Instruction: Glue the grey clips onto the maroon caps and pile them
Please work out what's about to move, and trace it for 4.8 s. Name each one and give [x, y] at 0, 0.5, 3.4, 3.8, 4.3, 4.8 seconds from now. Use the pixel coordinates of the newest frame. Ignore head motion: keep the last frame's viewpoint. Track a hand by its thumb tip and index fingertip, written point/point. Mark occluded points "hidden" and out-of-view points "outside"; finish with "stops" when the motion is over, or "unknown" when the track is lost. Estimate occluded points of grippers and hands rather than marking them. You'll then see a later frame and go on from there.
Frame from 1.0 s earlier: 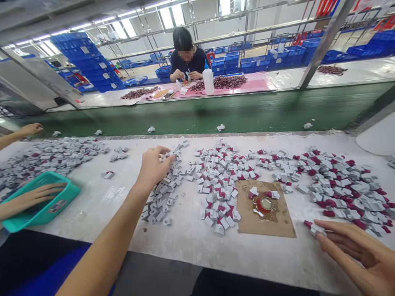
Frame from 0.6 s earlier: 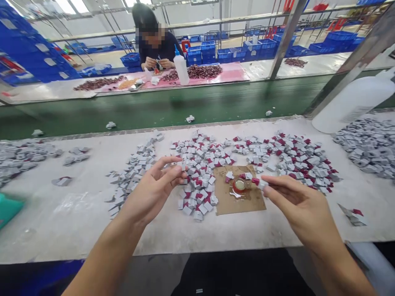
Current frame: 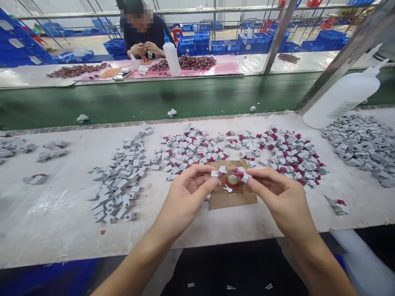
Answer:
maroon cap with grey end: [243, 175] [251, 173] [185, 111] stops
grey clip: [215, 173] [236, 173] hidden hidden hidden hidden
maroon cap with grey end: hidden hidden [265, 197] [244, 181] [235, 182] [235, 182]
grey clip: hidden hidden hidden [149, 158] [149, 194] [160, 198]
left hand: [223, 176]/[216, 174] [245, 176]/[239, 174] [140, 148]/[138, 149] [153, 157]/[151, 155] [156, 190]/[152, 191] [164, 202]/[163, 197]
right hand: [245, 177]/[243, 173] [253, 173]/[251, 168] [271, 204]/[269, 196] [246, 183]/[244, 178] [244, 184]/[237, 182] [244, 185]/[239, 182]

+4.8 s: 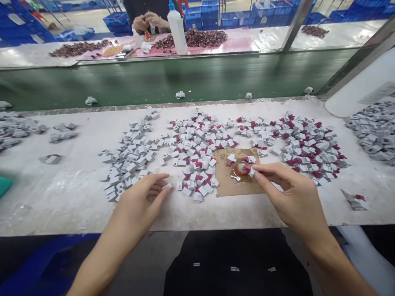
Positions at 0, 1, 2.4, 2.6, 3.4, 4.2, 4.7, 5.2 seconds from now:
maroon cap with grey end: [250, 170] [248, 177] [191, 81] stops
grey clip: [168, 182] [237, 175] hidden hidden hidden hidden hidden hidden
maroon cap with grey end: [249, 95] [249, 95] hidden hidden [257, 168] [258, 160] [271, 145] [249, 132]
grey clip: hidden hidden hidden hidden [150, 127] [161, 119] [244, 147] [236, 143]
left hand: [171, 186]/[171, 181] [247, 180]/[247, 174] [154, 125]/[155, 120] [146, 129]/[149, 131] [161, 130]/[155, 129] [171, 125]/[169, 123] [256, 153]/[252, 149] [248, 149]/[244, 144]
right hand: [256, 174]/[250, 170] [247, 177]/[241, 173] unknown

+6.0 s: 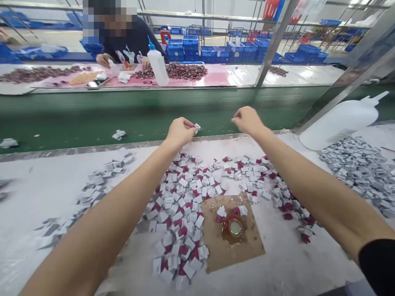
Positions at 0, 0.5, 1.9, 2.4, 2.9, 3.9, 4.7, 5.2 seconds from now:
maroon cap with grey end: [196, 127] [58, 166] stops
maroon cap with grey end: [235, 118] [249, 134] [282, 239] [262, 244] [249, 244] [254, 255] [179, 147] [138, 169]
grey clip: hidden hidden hidden [168, 291] [222, 261] [245, 254] hidden hidden
maroon cap with grey end: hidden hidden [298, 144] [298, 144] [298, 144] [298, 144] [268, 169] [276, 204]
left hand: [196, 133]/[194, 129] [173, 145]/[172, 135] unknown
right hand: [224, 122]/[228, 117] [246, 129]/[249, 134] [282, 241]/[277, 235] [269, 248]/[262, 241] [255, 241]/[249, 239] [258, 262]/[256, 255] [265, 167]/[261, 165] unknown

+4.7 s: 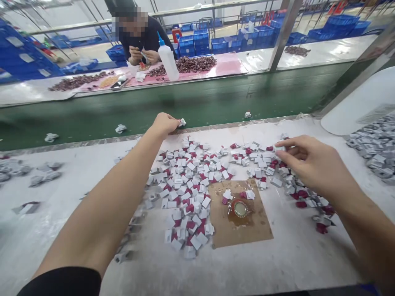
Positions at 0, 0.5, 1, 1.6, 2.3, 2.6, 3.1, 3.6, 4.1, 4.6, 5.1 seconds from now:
maroon cap with grey end: [182, 123] [93, 137] stops
maroon cap with grey end: [277, 150] [284, 186] [293, 240] [257, 243] [256, 240] [255, 245] [255, 246] [264, 250] [248, 233] [181, 118] [85, 173]
grey clip: hidden hidden hidden [157, 240] [161, 244] [158, 242] [159, 259] [238, 230] [237, 230] hidden hidden
maroon cap with grey end: hidden hidden hidden [292, 138] [292, 138] [292, 138] [292, 138] [292, 138] [292, 138] [243, 118] [251, 126]
left hand: [187, 125]/[180, 123] [140, 157]/[141, 147] [151, 151]/[150, 149] [160, 245]/[169, 235] [166, 251]/[169, 239] [157, 250]/[159, 233] [160, 265]/[163, 255] [250, 238]/[247, 227] [254, 239]/[253, 233] [189, 123]/[186, 119] [170, 121]/[159, 122]

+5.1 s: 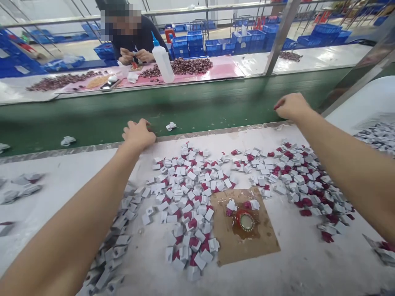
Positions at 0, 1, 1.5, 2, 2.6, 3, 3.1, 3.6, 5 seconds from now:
maroon cap with grey end: [253, 133] [306, 177] outside [308, 285] [269, 277] [268, 275] [272, 280] outside [189, 122]
grey clip: hidden hidden hidden [136, 232] [155, 244] [174, 249] [196, 253] [262, 249] hidden
left hand: [166, 127]/[154, 128] [296, 183]/[285, 167] outside [138, 239]/[141, 225] [157, 248]/[158, 244] [178, 258]/[174, 246] [202, 262]/[196, 251] [276, 258]/[268, 246] [192, 118]/[186, 118]

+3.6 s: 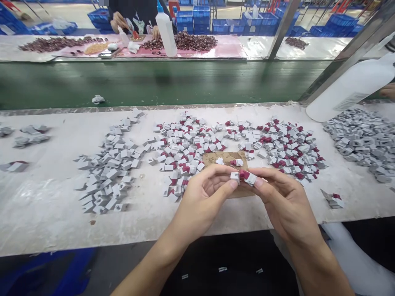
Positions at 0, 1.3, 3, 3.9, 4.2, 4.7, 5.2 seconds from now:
maroon cap with grey end: [248, 178] [188, 94] [125, 100] stops
maroon cap with grey end: hidden [262, 139] hidden [244, 175] [245, 178] [236, 175] [207, 99]
grey clip: hidden hidden [135, 209] [208, 183] [231, 174] [228, 174] hidden
left hand: [243, 178]/[240, 175] [191, 90]/[185, 90] [134, 212]/[138, 209] [214, 188]/[211, 182] [240, 177]/[236, 173] [236, 175]/[238, 175] [203, 106]/[204, 101]
right hand: [252, 177]/[246, 171] [258, 141]/[261, 144] unknown

